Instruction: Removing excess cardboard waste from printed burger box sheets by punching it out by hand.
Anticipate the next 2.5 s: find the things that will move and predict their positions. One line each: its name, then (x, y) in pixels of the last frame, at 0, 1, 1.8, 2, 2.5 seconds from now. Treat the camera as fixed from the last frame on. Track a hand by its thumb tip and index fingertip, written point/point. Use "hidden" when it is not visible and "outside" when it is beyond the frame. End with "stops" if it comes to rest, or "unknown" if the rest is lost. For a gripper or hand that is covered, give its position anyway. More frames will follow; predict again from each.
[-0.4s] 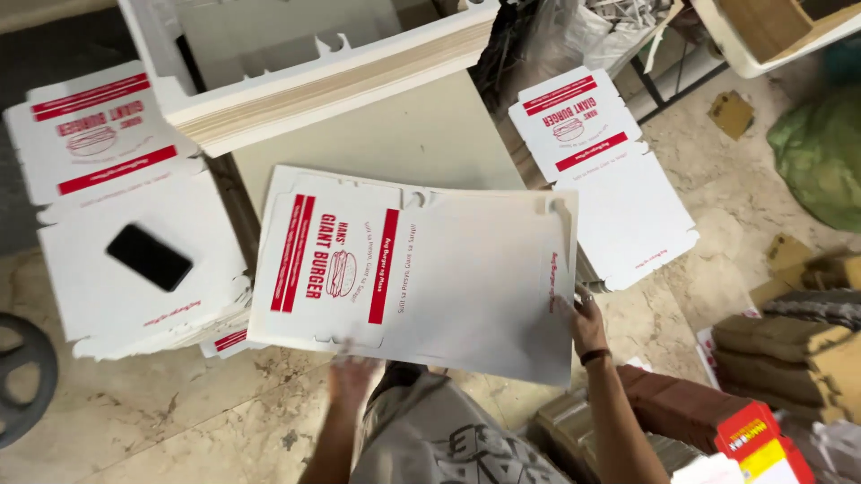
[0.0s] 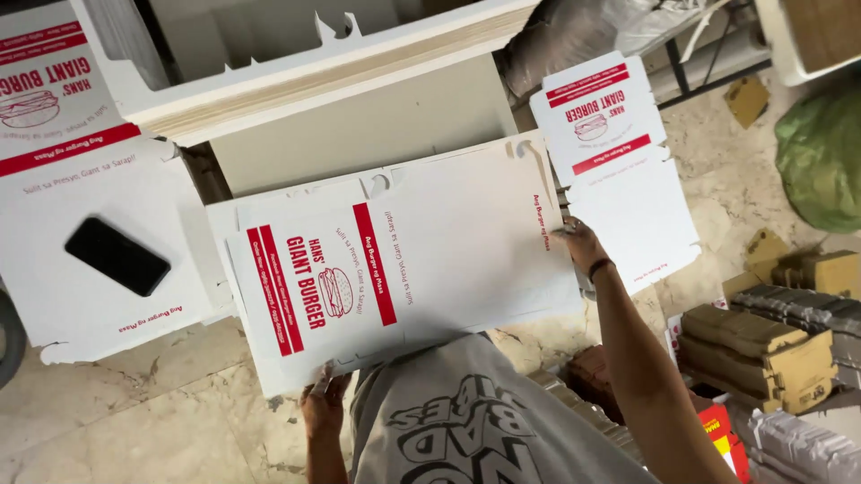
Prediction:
stack of white and red printed burger box sheets: (401, 261) (395, 244) (382, 228) (392, 215) (390, 219)
left hand: (328, 366)/(327, 361) (514, 233)/(513, 190) (520, 243)/(527, 197) (521, 241)/(530, 193) (515, 252)/(514, 204)
right hand: (551, 230)/(558, 225) (529, 182)/(540, 186) (542, 251)/(542, 251) (545, 251)/(555, 268) (544, 238)/(540, 259)

